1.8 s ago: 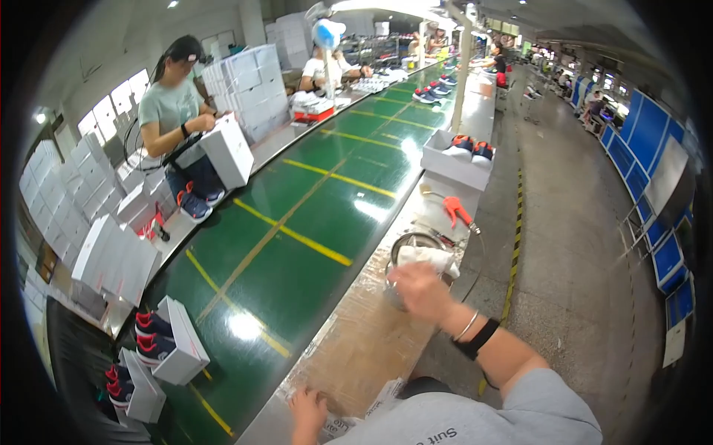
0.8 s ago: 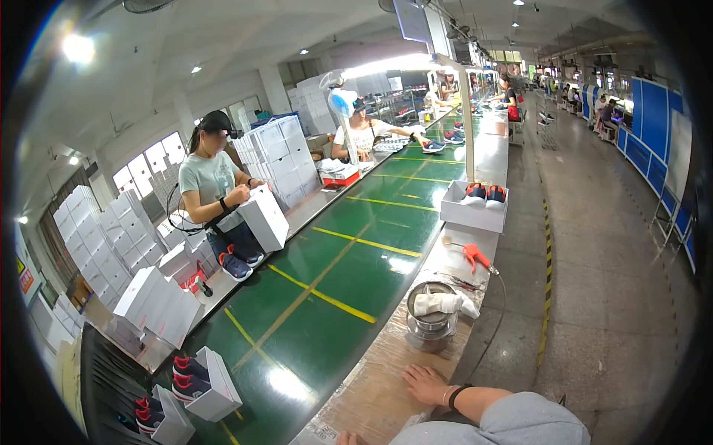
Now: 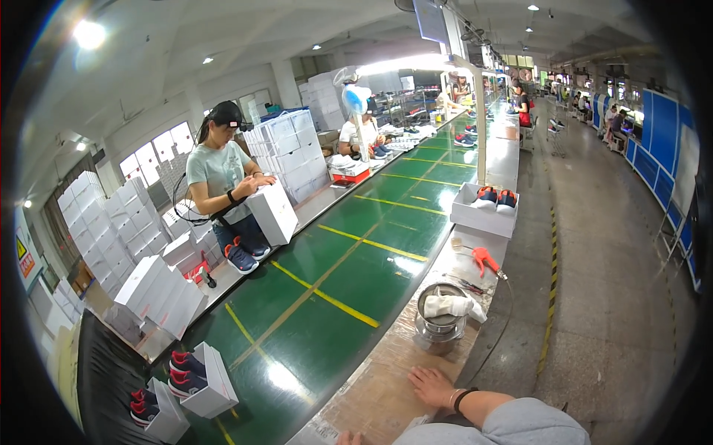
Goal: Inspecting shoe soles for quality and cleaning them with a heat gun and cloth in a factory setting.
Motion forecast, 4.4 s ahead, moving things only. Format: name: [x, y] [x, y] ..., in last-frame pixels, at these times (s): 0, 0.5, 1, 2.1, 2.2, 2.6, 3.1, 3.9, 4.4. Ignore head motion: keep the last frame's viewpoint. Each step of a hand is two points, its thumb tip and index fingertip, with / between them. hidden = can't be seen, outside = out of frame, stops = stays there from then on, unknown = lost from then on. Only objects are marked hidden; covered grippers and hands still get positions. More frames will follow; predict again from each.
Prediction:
left hand: [369, 443]/[357, 432] [318, 442]/[296, 437] [311, 441]/[294, 437] [314, 435]/[290, 430] stops
right hand: [416, 391]/[410, 375] [414, 395]/[411, 378] [411, 402]/[411, 382] [397, 408]/[406, 389] [390, 415]/[399, 396] [384, 417]/[397, 397] [386, 419]/[400, 397] [391, 424]/[396, 402] [386, 425]/[388, 405]

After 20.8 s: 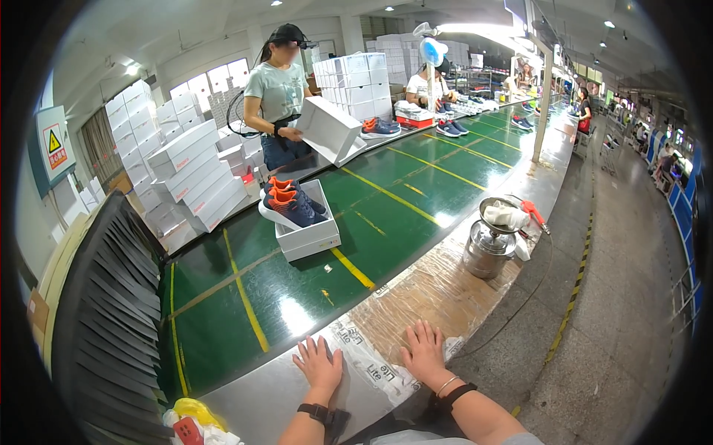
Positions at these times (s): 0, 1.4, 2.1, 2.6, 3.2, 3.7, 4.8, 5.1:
white cloth: [506, 216] [506, 216] [506, 216] [506, 216] [506, 216] [506, 216] [495, 214] [490, 195]
pair of navy and orange sneakers: [291, 205] [291, 205] [291, 205] [291, 205] [291, 205] [266, 220] [389, 271] [381, 311]
white shoebox: [306, 228] [306, 228] [306, 228] [306, 228] [281, 247] [291, 260] stops

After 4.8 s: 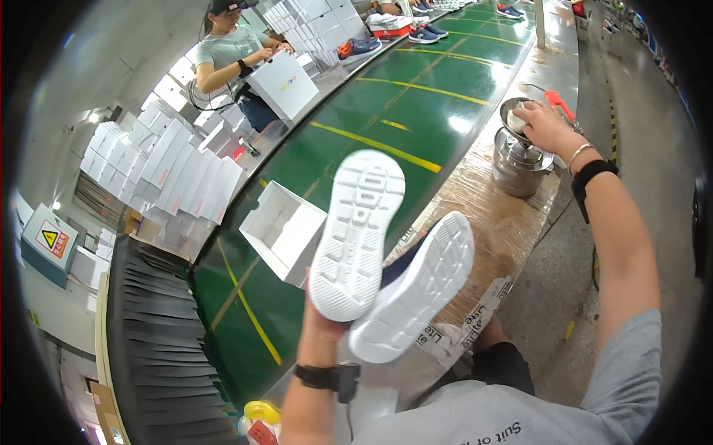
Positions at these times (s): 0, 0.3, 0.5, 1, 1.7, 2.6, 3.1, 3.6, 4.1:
white cloth: [517, 118] [506, 95] [438, 259] [444, 225] [355, 296] [407, 329] [435, 321] [414, 313] [429, 262]
pair of navy and orange sneakers: [384, 261] [396, 286] [395, 285] [406, 282] [414, 278] [415, 271] [236, 221] [255, 255] [248, 257]
left hand: [318, 259]/[345, 244] [347, 297]/[375, 288] [346, 296]/[374, 284] [362, 293]/[388, 287] [361, 305]/[381, 296] [357, 275]/[390, 268] [240, 252]/[221, 257] [248, 286]/[237, 268] [359, 305]/[351, 296]
right hand: [526, 125]/[516, 112] [521, 113]/[510, 97] [460, 271]/[440, 257] [450, 244]/[436, 236] [391, 307]/[364, 302] [441, 353]/[417, 352] [465, 331]/[438, 326] [444, 326]/[417, 319] [450, 273]/[436, 260]

